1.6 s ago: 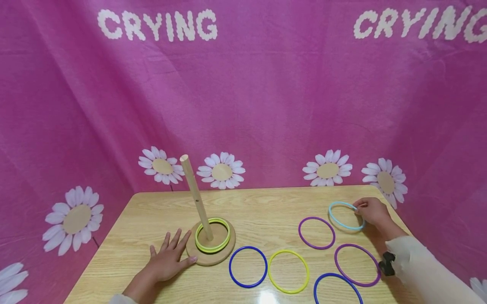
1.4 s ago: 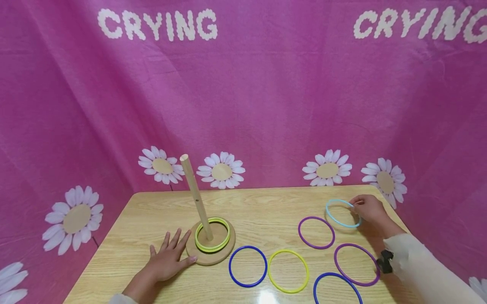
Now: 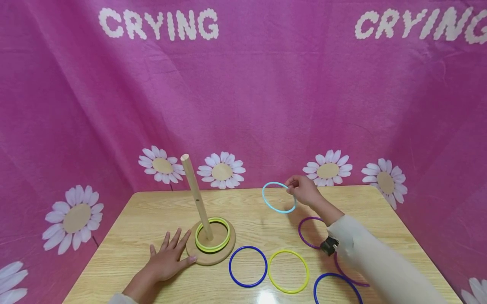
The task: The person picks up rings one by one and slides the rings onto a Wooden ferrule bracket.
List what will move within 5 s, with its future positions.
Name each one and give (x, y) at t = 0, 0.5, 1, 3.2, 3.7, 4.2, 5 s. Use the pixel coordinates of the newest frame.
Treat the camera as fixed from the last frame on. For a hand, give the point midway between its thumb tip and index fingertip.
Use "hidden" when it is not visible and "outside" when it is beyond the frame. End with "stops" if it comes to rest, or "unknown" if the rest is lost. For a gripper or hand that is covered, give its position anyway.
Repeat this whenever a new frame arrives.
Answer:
light blue plastic ring: (279, 198) (258, 183) (230, 166) hidden (212, 232) stops
right hand: (288, 186) (269, 173) (245, 155) unknown

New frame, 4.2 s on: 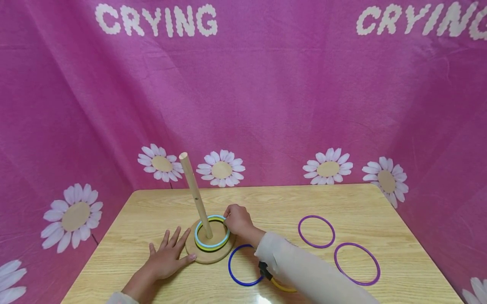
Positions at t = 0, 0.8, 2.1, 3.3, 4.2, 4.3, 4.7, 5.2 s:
dark blue plastic ring: (247, 265) (247, 265) (248, 265) (245, 262) (229, 208) (227, 201) (218, 176) (197, 160)
right hand: (230, 217) (235, 218) (251, 245) (252, 241) (243, 193) (242, 187) (235, 165) (219, 150)

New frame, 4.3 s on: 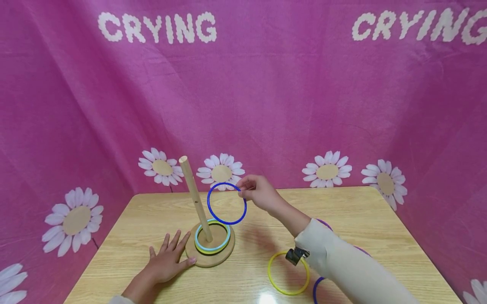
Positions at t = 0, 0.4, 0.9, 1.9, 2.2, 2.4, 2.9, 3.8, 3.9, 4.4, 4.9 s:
dark blue plastic ring: (227, 203) (218, 179) (197, 163) (201, 194) (204, 205) (206, 212) (207, 224) (213, 233) stops
right hand: (241, 190) (234, 168) (218, 153) (220, 182) (223, 192) (224, 198) (226, 211) (232, 221) (232, 221) (232, 221) (238, 222)

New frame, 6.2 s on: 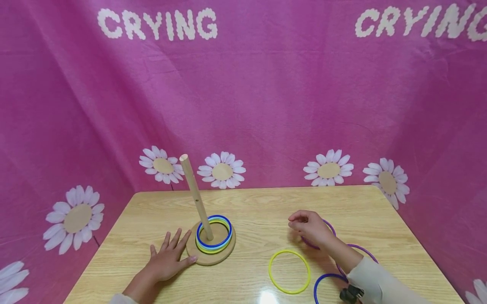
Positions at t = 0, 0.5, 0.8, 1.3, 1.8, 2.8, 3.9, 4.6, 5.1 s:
purple plastic ring: (317, 233) (317, 233) (317, 233) (317, 233) (317, 233) (311, 227) (259, 211) (229, 181) (212, 161)
right hand: (290, 219) (315, 214) (321, 214) (321, 218) (322, 218) (318, 213) (272, 199) (246, 172) (232, 152)

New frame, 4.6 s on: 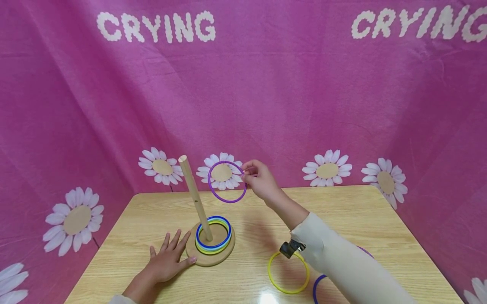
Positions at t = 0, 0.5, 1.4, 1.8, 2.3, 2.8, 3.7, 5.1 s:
purple plastic ring: (228, 182) (211, 162) (193, 177) (198, 191) (207, 208) (211, 221) (214, 231) (214, 231)
right hand: (245, 173) (230, 153) (215, 166) (219, 179) (226, 196) (230, 209) (234, 220) (251, 225)

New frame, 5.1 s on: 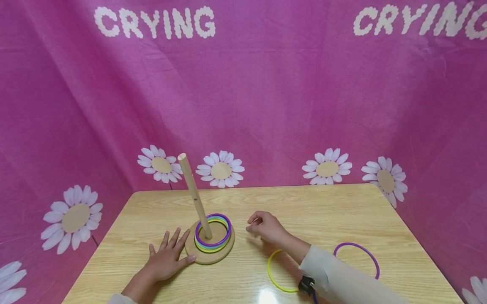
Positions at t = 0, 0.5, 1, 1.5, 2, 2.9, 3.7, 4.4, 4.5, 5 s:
yellow plastic ring: (288, 270) (288, 270) (288, 270) (289, 271) (288, 271) (281, 263) (251, 238) (224, 196) (221, 188) (199, 165)
right hand: (251, 224) (270, 233) (281, 244) (284, 249) (284, 248) (283, 242) (257, 218) (237, 181) (235, 175) (217, 152)

